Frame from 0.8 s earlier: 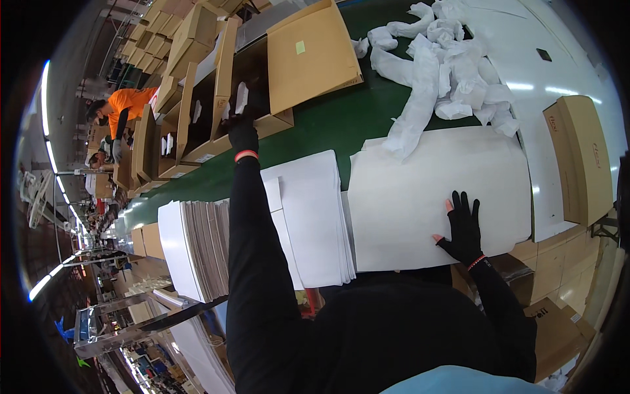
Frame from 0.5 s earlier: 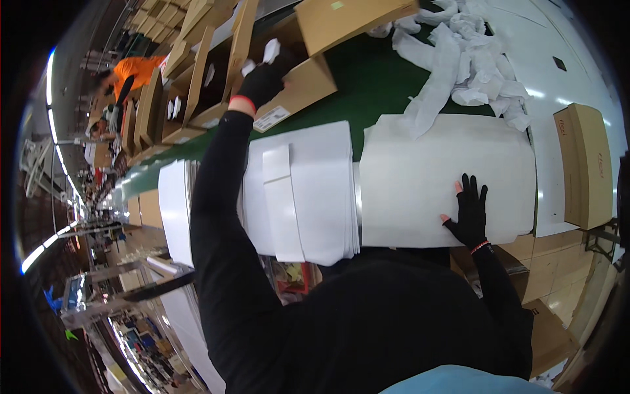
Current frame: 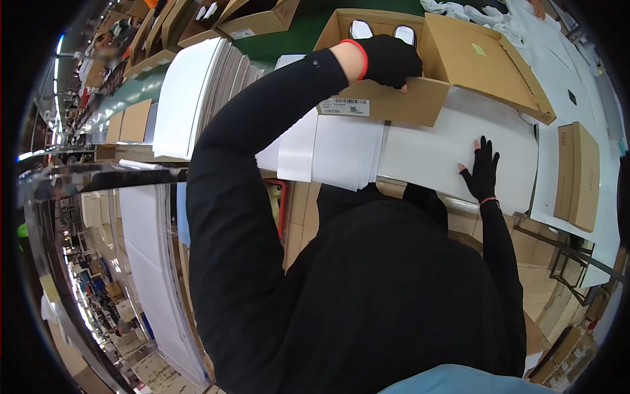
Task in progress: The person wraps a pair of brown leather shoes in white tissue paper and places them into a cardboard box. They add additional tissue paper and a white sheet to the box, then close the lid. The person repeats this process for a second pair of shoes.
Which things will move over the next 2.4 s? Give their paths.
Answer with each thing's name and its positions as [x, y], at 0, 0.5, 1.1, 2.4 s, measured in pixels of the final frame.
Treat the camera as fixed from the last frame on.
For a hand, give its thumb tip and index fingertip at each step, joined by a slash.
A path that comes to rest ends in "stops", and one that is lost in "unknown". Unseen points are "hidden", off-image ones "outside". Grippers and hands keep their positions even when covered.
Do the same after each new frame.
cardboard shoe box with hinged lid: [413, 69] [415, 70] [423, 77] [485, 136]
pair of brown leather shoes: [384, 41] [382, 47] [395, 78] [301, 100]
left hand: [402, 91]/[409, 78] [401, 96]/[408, 84] [426, 88]/[391, 61] [288, 96]/[274, 84]
right hand: [462, 165]/[479, 140] [462, 161]/[480, 139] [404, 137]/[405, 123] [476, 204]/[475, 185]

